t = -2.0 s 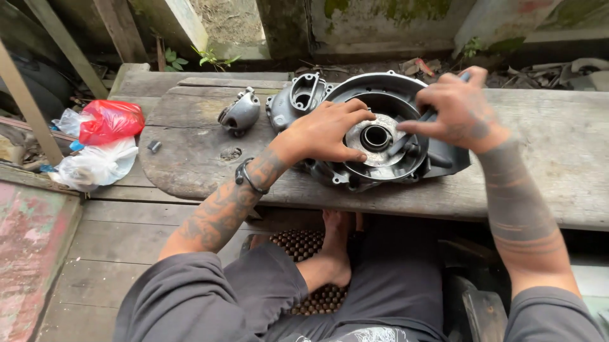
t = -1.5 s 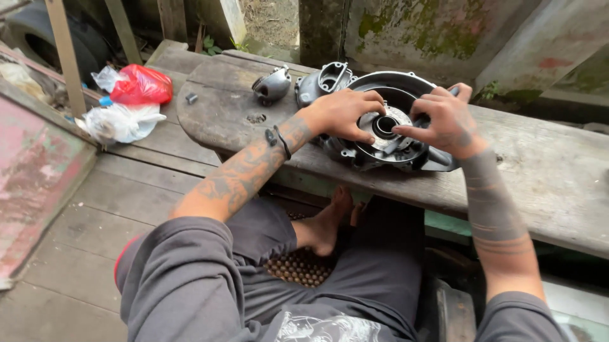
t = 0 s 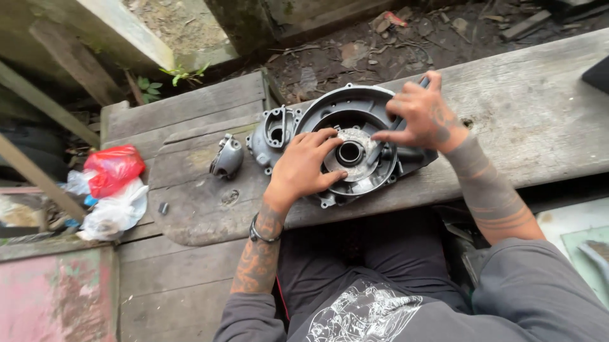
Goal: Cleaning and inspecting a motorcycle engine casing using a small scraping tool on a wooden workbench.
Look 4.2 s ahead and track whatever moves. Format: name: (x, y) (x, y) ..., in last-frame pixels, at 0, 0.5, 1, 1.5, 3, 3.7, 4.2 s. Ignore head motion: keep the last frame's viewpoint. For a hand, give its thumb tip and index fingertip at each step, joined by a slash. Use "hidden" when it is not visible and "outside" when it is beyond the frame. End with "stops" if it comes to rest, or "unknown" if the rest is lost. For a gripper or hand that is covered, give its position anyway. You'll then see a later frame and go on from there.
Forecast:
small dark scraping brush: (397, 121) (381, 155) (393, 141) (394, 144) (396, 155) (400, 153) (398, 161)
right hand: (370, 138)/(396, 120) (358, 158)/(386, 144) (368, 146)/(396, 139) (374, 144)/(405, 141) (381, 153)/(410, 152) (383, 155)/(412, 155) (383, 162)/(413, 160)

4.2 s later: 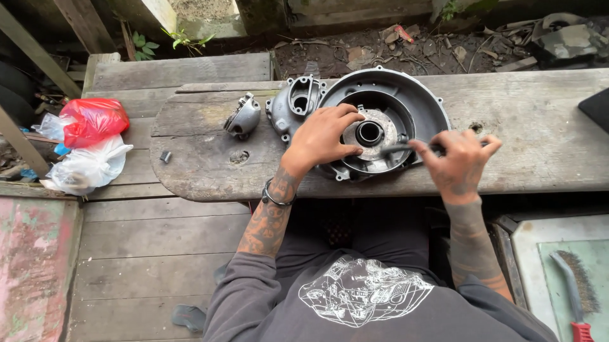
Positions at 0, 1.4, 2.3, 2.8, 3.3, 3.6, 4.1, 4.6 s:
small domed metal cover: (244, 116) (256, 84) (299, 96) (295, 94) (298, 92) (300, 91) stops
small dark scraping brush: (421, 147) (464, 149) (462, 152) (459, 150) stops
left hand: (361, 152)/(363, 120) (250, 100)/(249, 72) (274, 95)/(294, 97) (273, 104)/(290, 76) (300, 111)/(291, 74) (301, 110)/(298, 72) (312, 102)/(312, 71) (303, 98)/(311, 69)
right hand: (408, 145)/(433, 150) (480, 132)/(472, 146) (477, 132)/(469, 147) (473, 131)/(466, 146) stops

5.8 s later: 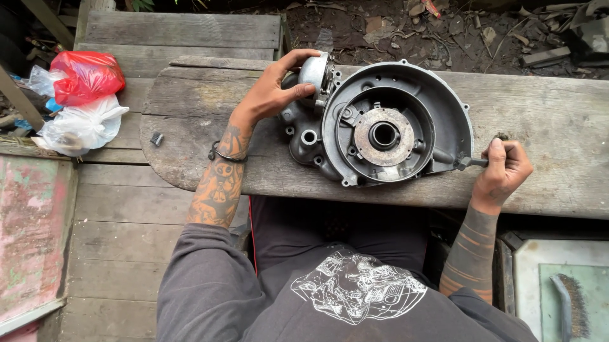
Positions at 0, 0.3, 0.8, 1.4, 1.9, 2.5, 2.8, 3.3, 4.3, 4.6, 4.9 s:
left hand: (315, 88)/(320, 57) (315, 88)/(319, 57) (314, 88)/(318, 58) (311, 91)/(317, 58) (309, 93)/(318, 58) (310, 92)/(312, 54) (306, 94)/(309, 62) (287, 78)/(304, 66) (313, 104)/(302, 44) (326, 107)/(311, 48) (325, 107)/(313, 50)

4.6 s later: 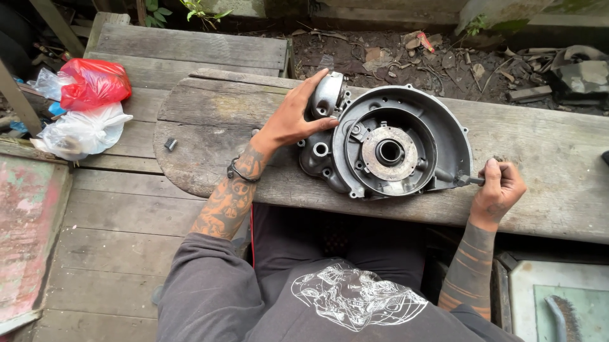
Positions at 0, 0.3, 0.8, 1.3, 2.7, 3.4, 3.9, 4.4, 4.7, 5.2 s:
left hand: (338, 122)/(326, 69) (337, 122)/(327, 70) (337, 122)/(330, 73) (337, 122)/(330, 76) (336, 124)/(330, 74) (286, 83)/(284, 47) (307, 96)/(312, 84) (306, 99)/(309, 82) stops
right hand: (493, 160)/(483, 178) (493, 160)/(484, 178) (493, 161)/(482, 177) (493, 160)/(482, 177) (493, 160)/(483, 177) (492, 162)/(482, 178) (494, 163)/(483, 180) (483, 165)/(477, 185) (481, 166)/(475, 184) (488, 168)/(477, 185)

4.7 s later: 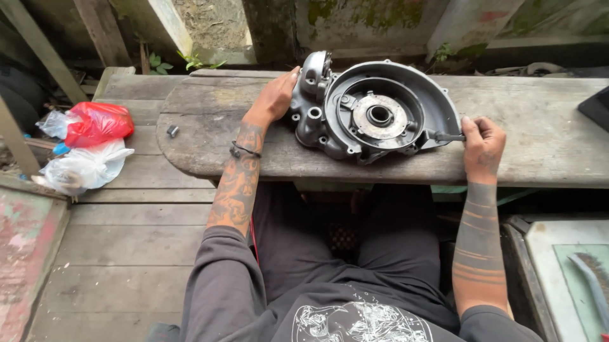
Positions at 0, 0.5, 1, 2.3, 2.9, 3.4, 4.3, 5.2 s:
small domed metal cover: (316, 73) (316, 73) (316, 73) (316, 73) (305, 74) (223, 103) stops
small dark scraping brush: (459, 138) (461, 135) (455, 144) (482, 139) (477, 123) (473, 126) (472, 126) (466, 125)
left hand: (295, 73)/(300, 67) (295, 78)/(298, 67) (298, 79)/(297, 74) (291, 99)/(284, 82) (330, 92)/(313, 49) (249, 108)/(221, 77) (342, 167)/(318, 117) (323, 142)/(293, 94)
right hand: (466, 117)/(465, 136) (472, 116)/(467, 135) (468, 119)/(471, 127) (497, 115)/(490, 120) (486, 107)/(484, 116) (481, 109)/(480, 118) (482, 109)/(480, 119) (475, 108)/(475, 117)

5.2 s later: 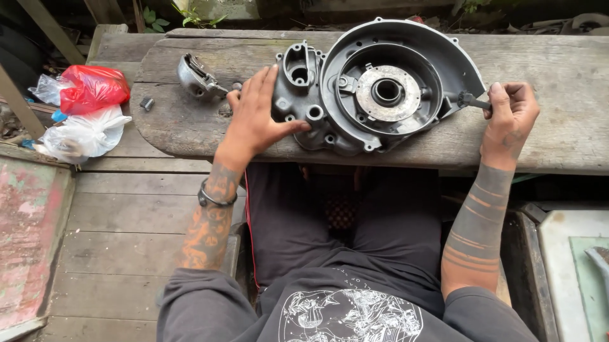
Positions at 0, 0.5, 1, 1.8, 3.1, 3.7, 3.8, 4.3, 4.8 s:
large gray metal engine casing: (376, 87) (387, 102) (384, 98) (367, 88) stops
small dark scraping brush: (482, 105) (534, 102) (437, 141) (448, 58) (406, 162) (412, 166) (403, 171) (431, 148) (397, 174)
left hand: (309, 124)/(277, 65) (351, 157)/(286, 112) (301, 85)/(314, 81) (319, 138)/(317, 127) (332, 172)/(318, 121) stops
right hand: (496, 84)/(495, 95) (557, 98)/(521, 94) (416, 145)/(438, 136) (437, 66)/(451, 72) (392, 167)/(418, 155) (400, 170)/(430, 162) (397, 171)/(427, 164) (413, 159)/(446, 154) (391, 174)/(419, 166)

